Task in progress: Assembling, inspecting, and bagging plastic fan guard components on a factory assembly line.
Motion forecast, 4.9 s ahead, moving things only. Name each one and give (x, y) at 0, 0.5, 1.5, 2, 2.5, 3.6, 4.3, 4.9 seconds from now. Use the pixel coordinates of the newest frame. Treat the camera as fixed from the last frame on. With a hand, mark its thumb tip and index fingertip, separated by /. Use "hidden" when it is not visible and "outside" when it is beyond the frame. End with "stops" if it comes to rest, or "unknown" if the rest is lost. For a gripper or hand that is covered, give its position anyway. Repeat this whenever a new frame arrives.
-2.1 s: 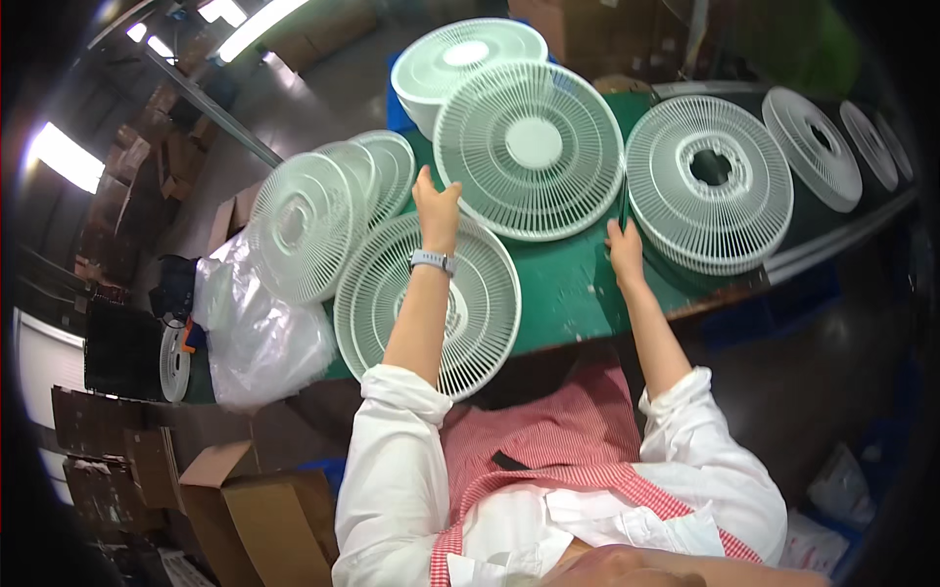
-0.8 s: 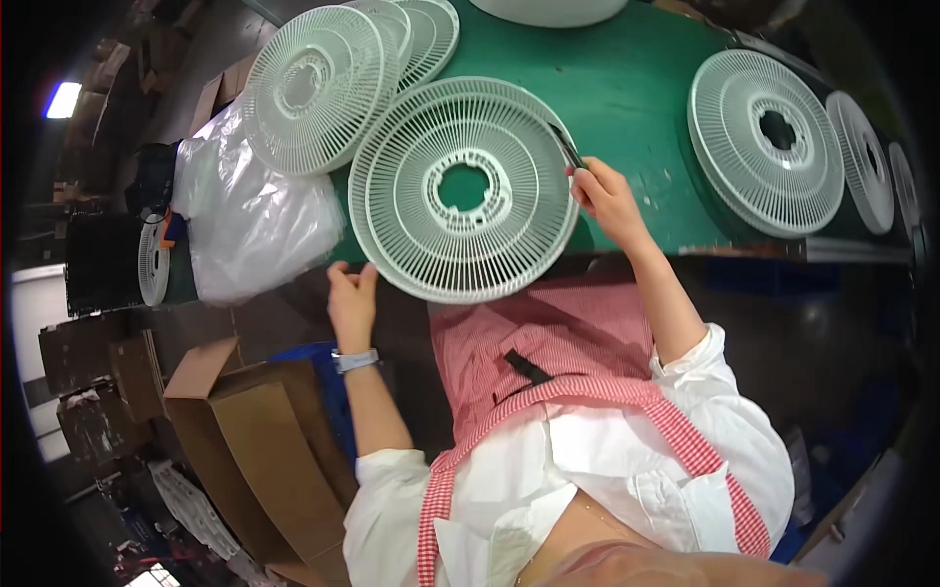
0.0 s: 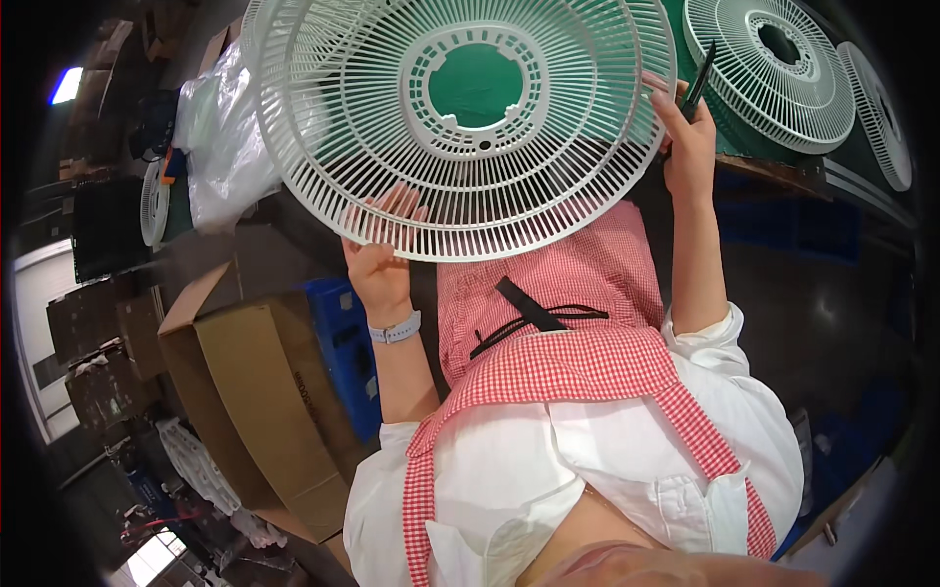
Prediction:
white rear fan guard with open center: (473, 85) (477, 54) (443, 80) (447, 78) (457, 74) (473, 59) stops
green-handled trimming knife: (699, 84) (693, 86) (530, 148) (505, 133) (505, 147) (510, 143) (508, 151) (515, 128)
left hand: (384, 248)/(368, 194) (359, 200)/(336, 140) (382, 116)/(323, 87) (376, 56)/(323, 36) (350, 28)/(318, 3) (408, 85)/(317, 34) (410, 88)/(308, 47) (399, 93)/(287, 65)
right hand: (654, 93)/(656, 86) (668, 70)/(662, 59) (549, 156)/(542, 134) (521, 128)/(531, 122) (516, 128)/(529, 125) (523, 152)/(530, 132) (517, 157)/(532, 145) (521, 137)/(526, 117)

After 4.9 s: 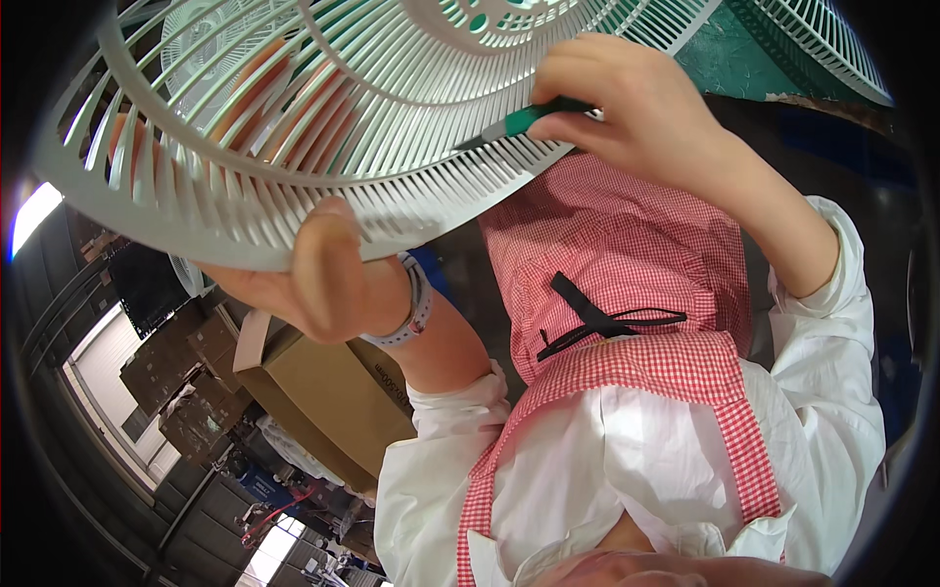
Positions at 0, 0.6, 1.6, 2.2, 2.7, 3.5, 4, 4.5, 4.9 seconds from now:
white rear fan guard with open center: (426, 62) (421, 66) (425, 50) (429, 56) (438, 51) (438, 50) (436, 50) (443, 50) (446, 20)
green-handled trimming knife: (535, 116) (547, 147) (522, 127) (544, 145) (534, 140) (545, 137) (534, 125) (552, 136) (558, 107)
left hand: (332, 170)/(178, 212) (284, 189)/(155, 190) (245, 169)/(123, 126) (231, 182)/(121, 135) (216, 232)/(135, 167) (227, 187)/(123, 149) (238, 211)/(121, 144) (240, 182)/(134, 124) (263, 159)/(137, 99)
right hand: (547, 128)/(547, 95) (565, 153)/(574, 129) (544, 129)/(553, 110) (572, 145)/(575, 131) (560, 138)/(568, 126) (564, 140)/(572, 120) (556, 125)/(563, 106) (578, 136)/(581, 119) (577, 105)/(581, 85)

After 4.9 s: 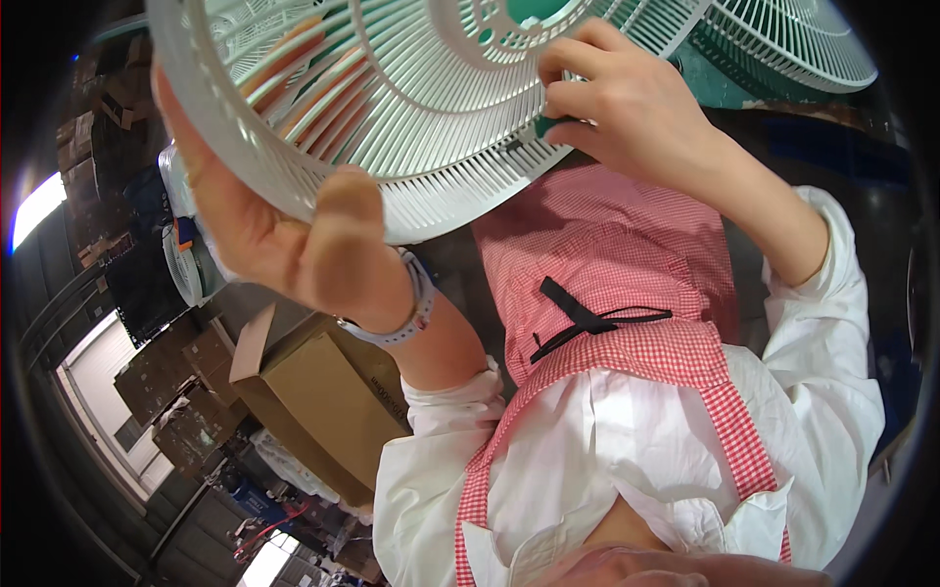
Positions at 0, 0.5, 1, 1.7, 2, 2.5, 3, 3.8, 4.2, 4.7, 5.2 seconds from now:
white rear fan guard with open center: (455, 51) (366, 104) (373, 114) (368, 17) (321, 140) (337, 151) (402, 78) (285, 172) (312, 180) (333, 151) (335, 154)
white front fan guard with solid hub: hidden hidden hidden hidden hidden hidden hidden hidden (378, 50) (412, 15) (419, 3)
green-handled trimming knife: (548, 126) outside stops
left hand: (302, 157)/(183, 92) (289, 280)/(282, 238) (239, 299)/(203, 233) (279, 200)/(166, 102) (205, 196)/(289, 92) (365, 135)/(363, 93) (331, 278)/(214, 148) (345, 337)/(256, 259) (346, 321)/(271, 234) (357, 295)/(274, 206) (367, 305)/(284, 196)
right hand: (564, 124)/(567, 106) (618, 20)/outside (632, 61)/outside unknown

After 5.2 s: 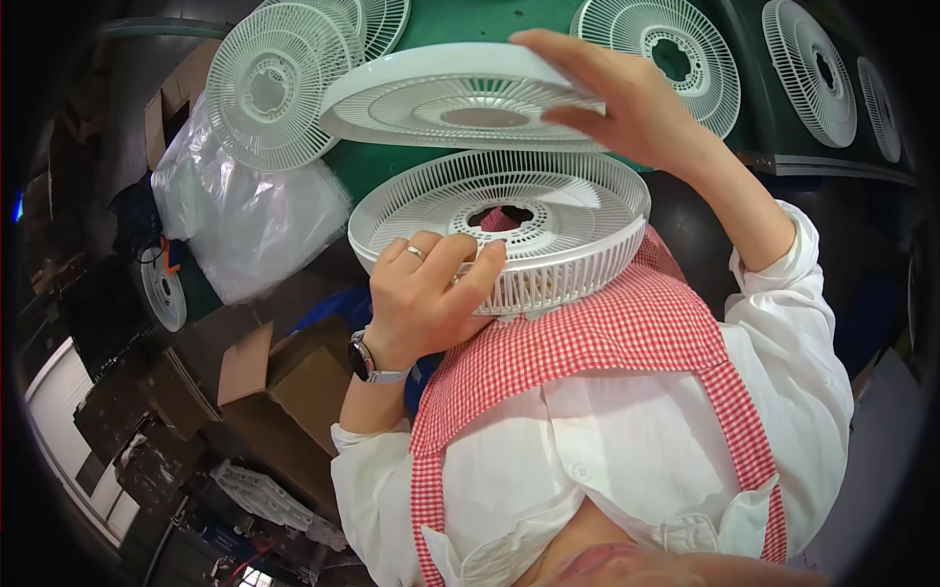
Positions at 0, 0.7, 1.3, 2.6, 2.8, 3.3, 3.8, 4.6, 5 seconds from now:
white rear fan guard with open center: (499, 229) (504, 221) (505, 225) (526, 242) (541, 248) (500, 193) (472, 220) (482, 223) (485, 208)
white front fan guard with solid hub: (470, 103) (485, 140) (487, 148) (515, 161) (518, 167) (495, 143) (461, 174) (466, 174) (475, 157)
left hand: (497, 292)/(495, 246) (502, 284)/(508, 234) (506, 277)/(502, 225) (541, 222)/(539, 212) (580, 252)/(543, 198) (477, 229)/(408, 151) (462, 249)/(408, 176) (488, 249)/(431, 171) (457, 248)/(399, 172)
right hand: (555, 93)/(526, 38) (582, 119)/(514, 91) (572, 135)/(507, 106) (560, 232)/(531, 190) (562, 231)/(537, 186) (583, 197)/(568, 105) (552, 203)/(525, 122) (550, 218)/(521, 127) (567, 202)/(549, 96)

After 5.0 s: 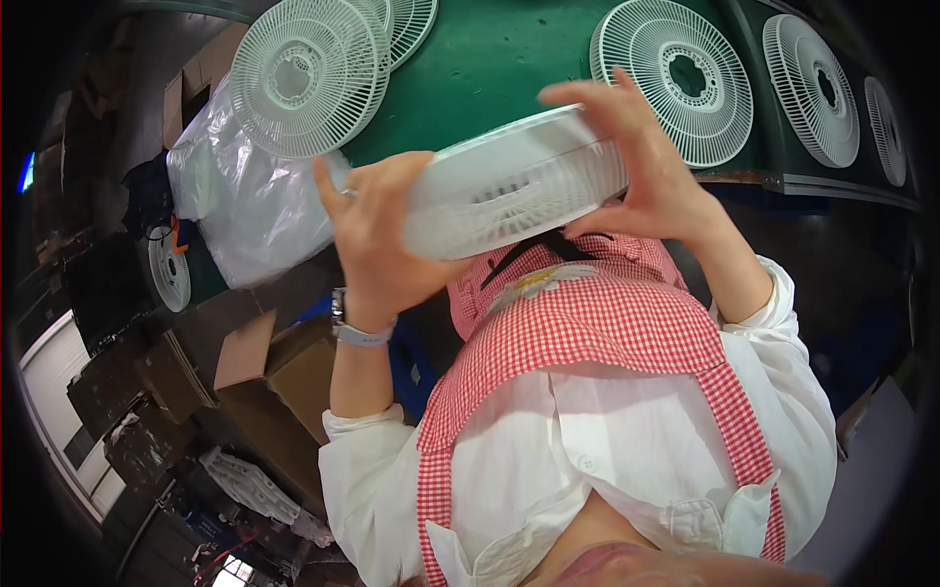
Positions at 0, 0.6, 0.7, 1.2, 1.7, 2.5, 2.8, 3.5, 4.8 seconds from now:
white rear fan guard with open center: (499, 203) (480, 188) (486, 190) (470, 206) (469, 215) (480, 208) (469, 231) (464, 251) (448, 208)
white front fan guard with solid hub: (492, 154) (473, 146) (477, 146) (456, 162) (459, 167) (469, 165) (456, 185) (451, 201) (434, 169)
left hand: (468, 241)/(418, 162) (480, 219)/(430, 141) (443, 232)/(388, 157) (484, 232)/(426, 145) (490, 238)/(436, 151) (442, 252)/(384, 177) (456, 248)/(404, 153) (483, 270)/(439, 187) (423, 252)/(383, 175)
right hand: (578, 203)/(566, 97) (553, 194)/(536, 102) (567, 188)/(556, 88) (543, 214)/(509, 124) (537, 230)/(499, 193) (551, 210)/(532, 113) (514, 254)/(472, 139) (520, 259)/(487, 226) (503, 230)/(476, 117)

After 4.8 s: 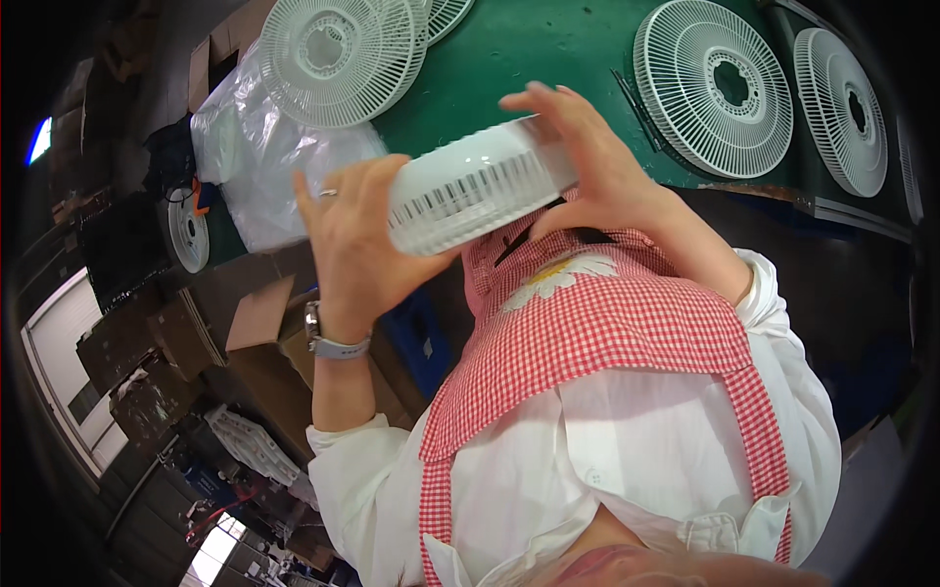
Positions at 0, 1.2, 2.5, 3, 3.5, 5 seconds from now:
white rear fan guard with open center: (477, 198) (500, 114) (500, 114) (500, 114) (533, 110) (218, 179)
white front fan guard with solid hub: (467, 156) (486, 124) (486, 124) (486, 124) (520, 116) (227, 183)
clear plastic bag: (272, 158) (259, 180) (244, 166) (190, 210) (262, 149) (200, 230)
left hand: (448, 239)/(414, 159) (348, 159)/(347, 158) (298, 143)/(299, 139) (194, 268)/(192, 254) (280, 245)/(279, 230) (282, 279)/(277, 278)
right hand: (532, 225)/(515, 109) (359, 156)/(369, 143) (323, 147)/(327, 147) (251, 111)/(234, 97) (503, 164)/(522, 168) (267, 198)/(278, 178)

